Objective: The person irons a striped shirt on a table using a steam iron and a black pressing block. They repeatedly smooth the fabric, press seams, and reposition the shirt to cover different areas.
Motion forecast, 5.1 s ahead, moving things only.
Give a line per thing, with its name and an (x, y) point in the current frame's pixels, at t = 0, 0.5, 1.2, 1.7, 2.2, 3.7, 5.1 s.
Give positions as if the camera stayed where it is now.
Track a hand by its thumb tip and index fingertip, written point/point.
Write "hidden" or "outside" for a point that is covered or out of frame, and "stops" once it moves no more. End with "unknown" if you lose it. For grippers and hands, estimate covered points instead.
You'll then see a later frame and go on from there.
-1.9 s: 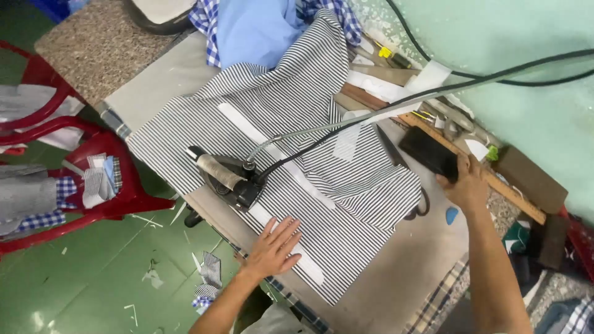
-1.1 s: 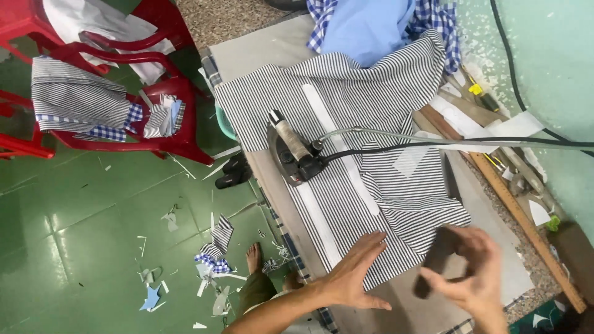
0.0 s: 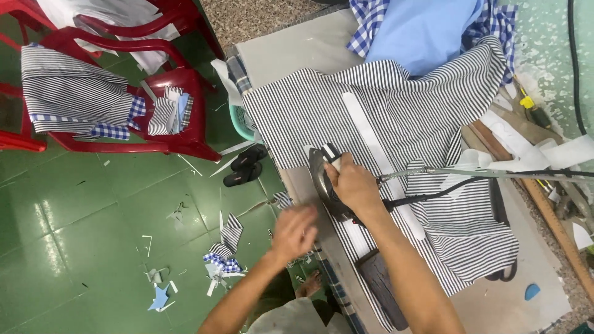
steam iron: (338, 185) (357, 218) (335, 179) (317, 149) (314, 142) (327, 168) (300, 126)
left hand: (317, 227)/(318, 215) (322, 176)/(324, 152) (296, 136)/(294, 119) (285, 129)/(281, 104) (280, 150)/(259, 139) (283, 155)/(266, 148) (283, 155)/(267, 148)
right hand: (326, 169)/(342, 171) (346, 209)/(362, 194) (327, 171)/(345, 168) (308, 138)/(329, 134) (303, 124)/(322, 123) (313, 153)/(335, 147) (288, 108)/(308, 106)

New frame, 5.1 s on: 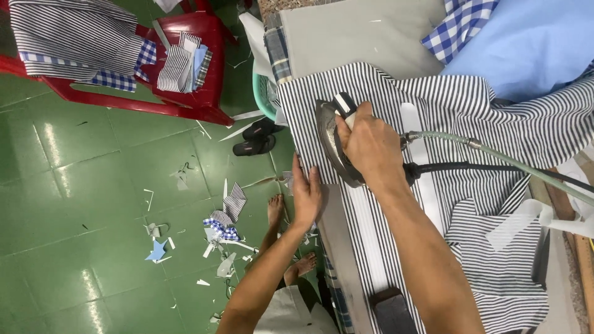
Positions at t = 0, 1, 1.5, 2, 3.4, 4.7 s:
steam iron: (343, 141) (380, 229) (385, 248) (376, 226) (375, 228) (343, 138)
black pressing block: (394, 315) (394, 315) (394, 315) (394, 315) (393, 326) (375, 234)
left hand: (315, 168)/(296, 153) (351, 163)/(332, 100) (349, 160)/(331, 98) (352, 158)/(332, 97) (405, 332)/outside (365, 253)/(398, 249)
right hand: (336, 120)/(361, 120) (377, 212)/(395, 209) (375, 242)/(395, 240) (372, 215)/(392, 219) (367, 212)/(390, 206) (335, 121)/(358, 124)

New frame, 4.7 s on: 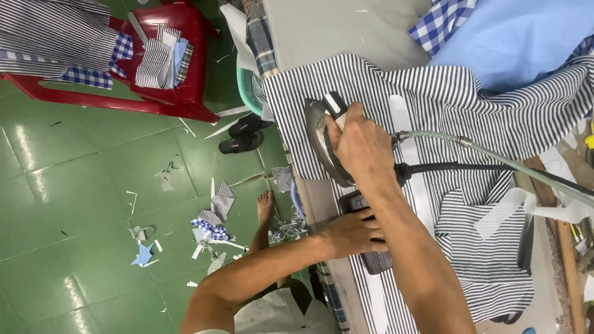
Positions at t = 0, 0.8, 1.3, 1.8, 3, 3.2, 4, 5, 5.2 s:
steam iron: (333, 139) (347, 176) (341, 162) (335, 152) (344, 176) (344, 177) (338, 162) (349, 185) (344, 174)
black pressing block: (367, 233) (367, 254) (369, 254) (370, 253) (367, 254) (368, 256) (369, 253) (366, 260) (365, 254)
left hand: (358, 252)/(390, 247) (363, 283)/(390, 269) (364, 284)/(394, 271) (363, 283)/(392, 271) (364, 289)/(398, 271) (364, 290)/(396, 273) (363, 288)/(397, 272) (364, 292)/(397, 278) (363, 284)/(391, 270)
right hand: (325, 121)/(348, 124) (334, 156)/(356, 161) (332, 144)/(352, 149) (328, 131)/(350, 134) (340, 155)/(360, 160) (339, 155)/(359, 160) (334, 140)/(356, 145) (341, 165)/(360, 166) (333, 156)/(354, 160)

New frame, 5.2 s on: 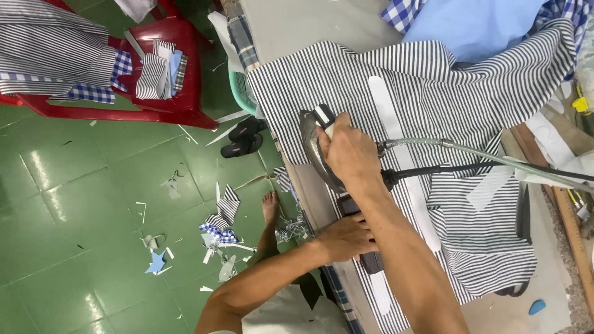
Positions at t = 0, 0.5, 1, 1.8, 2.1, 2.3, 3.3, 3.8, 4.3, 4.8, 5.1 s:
steam iron: (328, 150) (315, 123) (313, 122) (360, 188) (376, 236) (388, 276) (398, 318) outside outside (401, 331) (401, 333)
black pressing block: (362, 234) (360, 218) (349, 227) (296, 113) (318, 135) stops
left hand: (363, 263)/(389, 246) (359, 248)/(384, 231) (351, 245)/(379, 232) (305, 140)/(326, 111) (319, 166)/(349, 145) (357, 232)/(362, 226) outside outside outside stops
right hand: (315, 132)/(336, 136) (304, 105)/(326, 107) (303, 101)/(324, 108) (339, 173)/(357, 174) (363, 228)/(377, 228) (380, 264)/(391, 263) (390, 306)/(403, 309) (395, 324)/(408, 324) outside/(411, 325) (397, 325)/(410, 304) (395, 326)/(409, 305)

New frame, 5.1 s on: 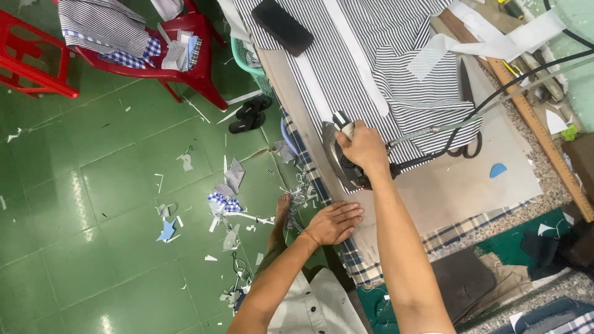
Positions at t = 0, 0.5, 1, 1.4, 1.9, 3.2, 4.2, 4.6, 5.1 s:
steam iron: (346, 154) (347, 153) (347, 154) (346, 153) (345, 151) (349, 135) (350, 139) stops
black pressing block: (282, 27) (282, 27) (282, 27) (282, 27) (282, 27) (301, 55) (315, 88) stops
left hand: (356, 229)/(362, 219) (355, 228)/(361, 219) (355, 228)/(361, 219) (354, 228)/(361, 219) (355, 227)/(361, 218) (284, 61)/(317, 58) (302, 88)/(331, 89) (301, 87)/(332, 89) (304, 94)/(333, 91)

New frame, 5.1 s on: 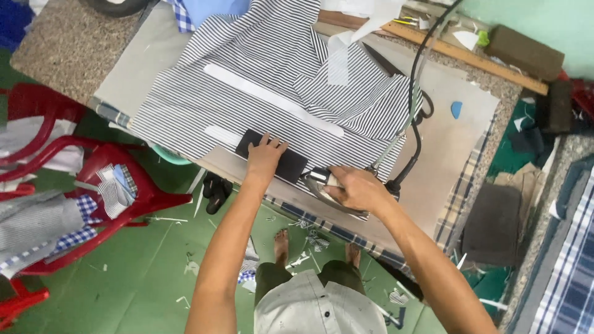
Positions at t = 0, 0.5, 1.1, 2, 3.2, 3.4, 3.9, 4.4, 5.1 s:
steam iron: (341, 190) (359, 201) (348, 194) (355, 199) (287, 167) (280, 162) (262, 153) (249, 147) (225, 133)
black pressing block: (272, 156) (281, 165) (256, 149) (314, 252) (365, 209) (356, 204) (340, 194) (335, 192) (302, 188)
left hand: (266, 168)/(287, 147) (277, 176)/(292, 152) (255, 163)/(266, 134) (310, 241)/(306, 240) (364, 211)/(383, 201) (353, 215)/(377, 206) (334, 202)/(358, 196) (333, 205)/(352, 195) (227, 151)/(204, 143)
right hand: (329, 193)/(331, 178) (343, 199)/(354, 193) (334, 194)/(348, 188) (335, 194)/(348, 186) (273, 162)/(290, 154) (266, 160)/(283, 149) (244, 147)/(263, 138) (233, 137)/(252, 130) (207, 124)/(225, 115)

